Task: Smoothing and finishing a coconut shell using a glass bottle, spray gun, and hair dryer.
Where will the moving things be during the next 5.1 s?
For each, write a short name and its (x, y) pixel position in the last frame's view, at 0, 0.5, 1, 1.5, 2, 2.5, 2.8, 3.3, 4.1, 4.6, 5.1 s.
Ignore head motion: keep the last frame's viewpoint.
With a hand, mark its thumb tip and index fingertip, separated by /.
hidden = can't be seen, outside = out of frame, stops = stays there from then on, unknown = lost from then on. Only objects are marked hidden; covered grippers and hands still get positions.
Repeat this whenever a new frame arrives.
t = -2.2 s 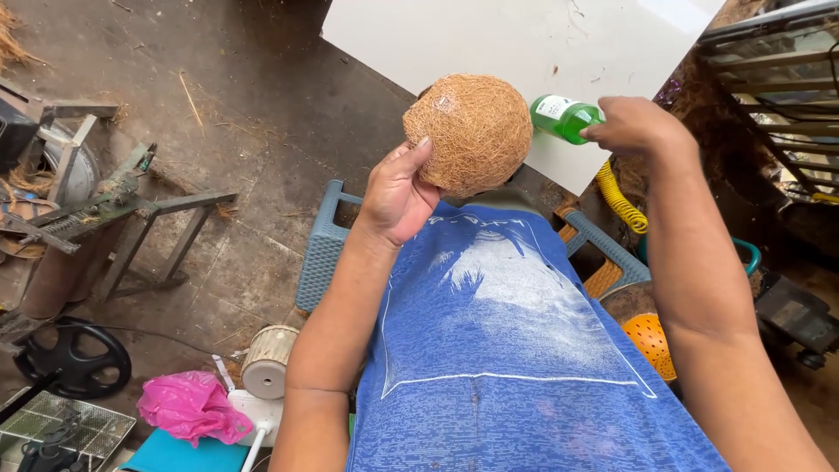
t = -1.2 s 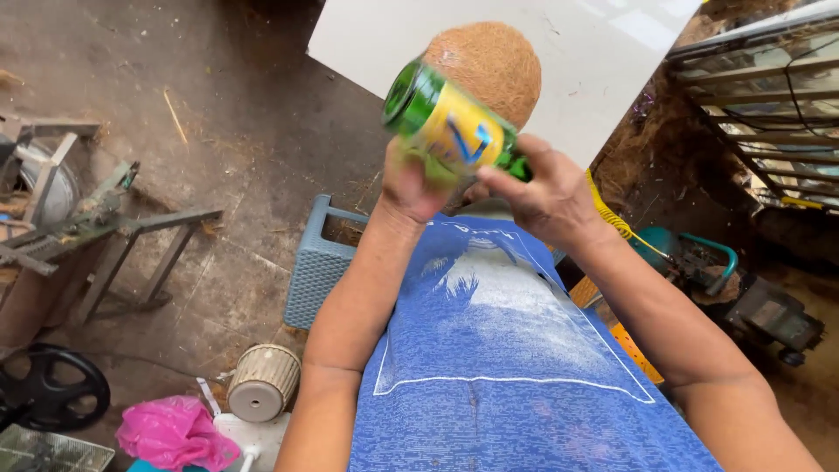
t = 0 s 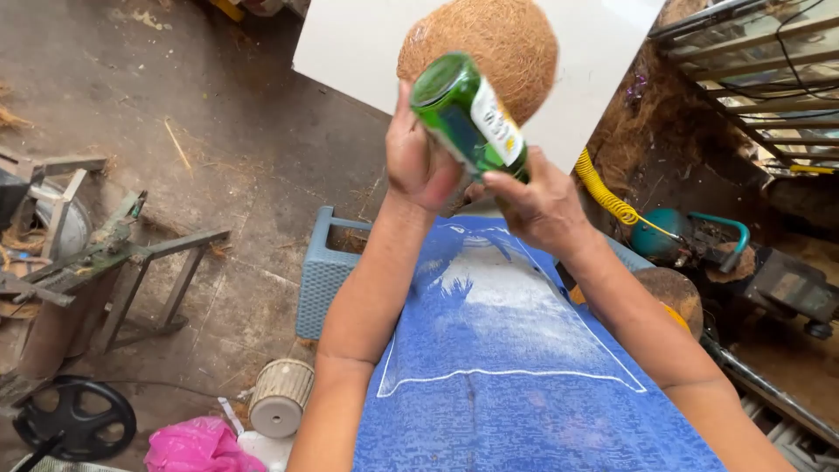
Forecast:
brown coconut fiber shell: (482, 55) (413, 78) (462, 132) (470, 114) (460, 97) (453, 101) (451, 99) (450, 108) (453, 99) stops
green glass bottle: (472, 121) (542, 85) (583, 68) (604, 60) (592, 52) (581, 52) (582, 16) stops
left hand: (401, 85)/(455, 64) (424, 97)/(422, 72) (460, 134)/(464, 123) (468, 126)/(460, 129) (457, 99)/(445, 95) (432, 90)/(432, 99) (438, 87)/(439, 94) (440, 87)/(444, 100) (456, 84)/(455, 99) (454, 85)/(451, 101) (455, 74)/(444, 100)
right hand: (503, 187)/(498, 165) (567, 163)/(611, 97) (608, 122)/(627, 83) (614, 79)/(623, 60) (611, 91)/(616, 73) (591, 95)/(599, 72) (582, 58)/(589, 39) (462, 84)/(469, 102) (454, 68)/(471, 92) (471, 59)/(476, 79) (477, 63)/(487, 79)

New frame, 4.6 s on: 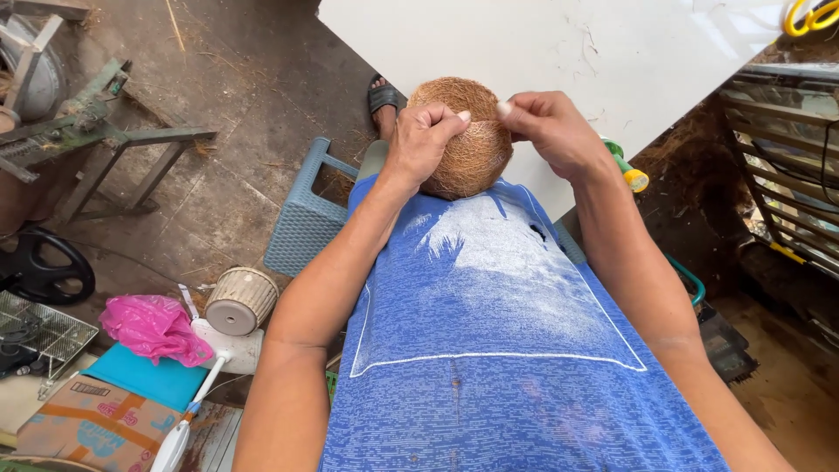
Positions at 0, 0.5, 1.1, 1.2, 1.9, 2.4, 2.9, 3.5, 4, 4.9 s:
brown coconut fiber shell: (461, 139) (464, 142) (466, 141) (467, 139) (462, 138) (469, 102) (437, 75) (416, 78) (421, 75) (434, 72)
left hand: (467, 123)/(460, 136) (471, 115)/(450, 141) (466, 117)/(452, 140) (466, 116)/(454, 140) (459, 107)/(431, 136) (394, 105)/(388, 98) (377, 69)/(412, 53) (389, 77)/(362, 62) (410, 77)/(352, 47) (405, 33)/(392, 15)
right hand: (491, 110)/(491, 129) (497, 113)/(503, 130) (502, 119)/(513, 136) (502, 118)/(517, 136) (468, 133)/(480, 144) (486, 102)/(496, 113) (469, 131)/(468, 108) (463, 101)/(469, 101) (471, 89)/(475, 106) (496, 101)/(481, 85)

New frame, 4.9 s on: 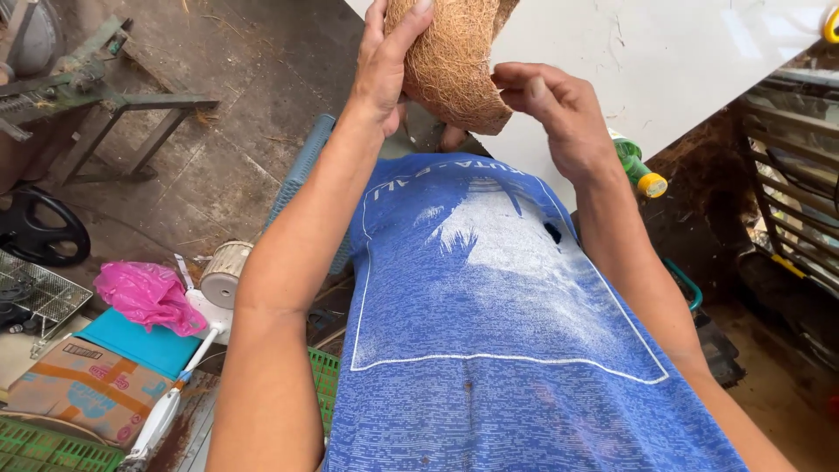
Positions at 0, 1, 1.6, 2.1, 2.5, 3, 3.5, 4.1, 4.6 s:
brown coconut fiber shell: (452, 55) (457, 61) (462, 40) (440, 38) (431, 37) (435, 47) (523, 32) (518, 28) outside
left hand: (425, 10)/outside (418, 63)/outside (406, 47)/outside (334, 23)/(392, 0) (335, 35)/outside (328, 53)/(385, 23) (378, 45)/(425, 26) (389, 13)/outside outside
right hand: (516, 92)/(501, 74) (549, 39)/outside (573, 4)/outside (420, 161)/(431, 108) (415, 155)/(426, 103) (495, 135)/(516, 89) (555, 56)/(554, 59) (589, 27)/(586, 25) (627, 123)/(673, 68)

